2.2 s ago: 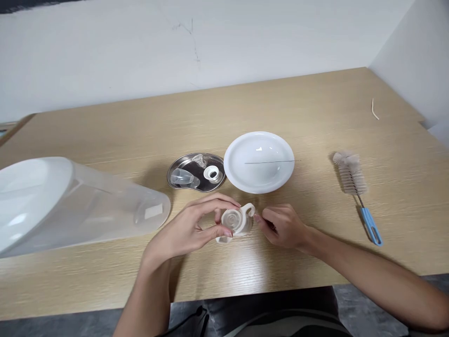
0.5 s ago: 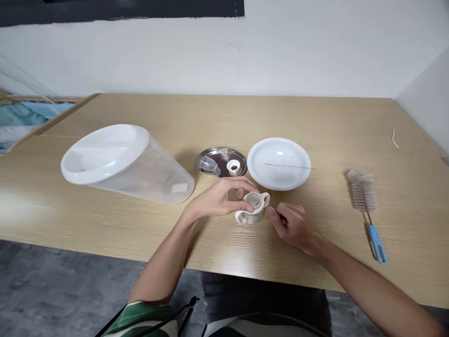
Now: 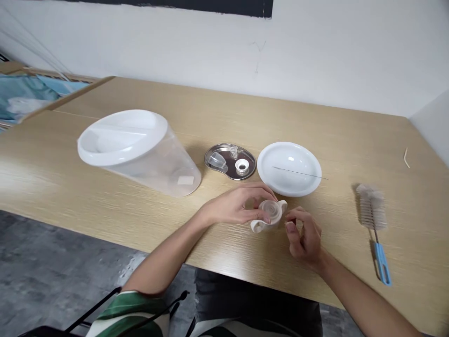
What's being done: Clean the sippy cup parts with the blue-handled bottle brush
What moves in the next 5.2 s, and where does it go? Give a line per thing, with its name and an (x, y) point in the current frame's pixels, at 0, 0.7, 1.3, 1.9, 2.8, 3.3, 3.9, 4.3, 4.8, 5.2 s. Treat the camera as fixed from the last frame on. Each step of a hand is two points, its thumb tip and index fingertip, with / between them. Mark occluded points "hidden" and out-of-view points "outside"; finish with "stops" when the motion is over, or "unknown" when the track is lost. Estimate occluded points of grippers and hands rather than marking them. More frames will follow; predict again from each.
clear sippy cup with white handles: (269, 214) (272, 216) (273, 218) (275, 221) (277, 226) (278, 225) (278, 226) (280, 229) stops
left hand: (273, 219)/(277, 209) (276, 226)/(279, 214) (276, 230)/(277, 215) (276, 235)/(282, 219) (280, 243)/(282, 222) (281, 245)/(283, 222) (281, 240)/(283, 224) (284, 245)/(285, 226) stops
right hand: (288, 224)/(287, 223) (289, 226)/(290, 215) (286, 226)/(286, 210) (289, 222)/(285, 214) (290, 224)/(284, 211) (283, 222)/(282, 213) (290, 227)/(280, 214) (295, 224)/(282, 217) (294, 218)/(283, 218) (292, 216)/(282, 217)

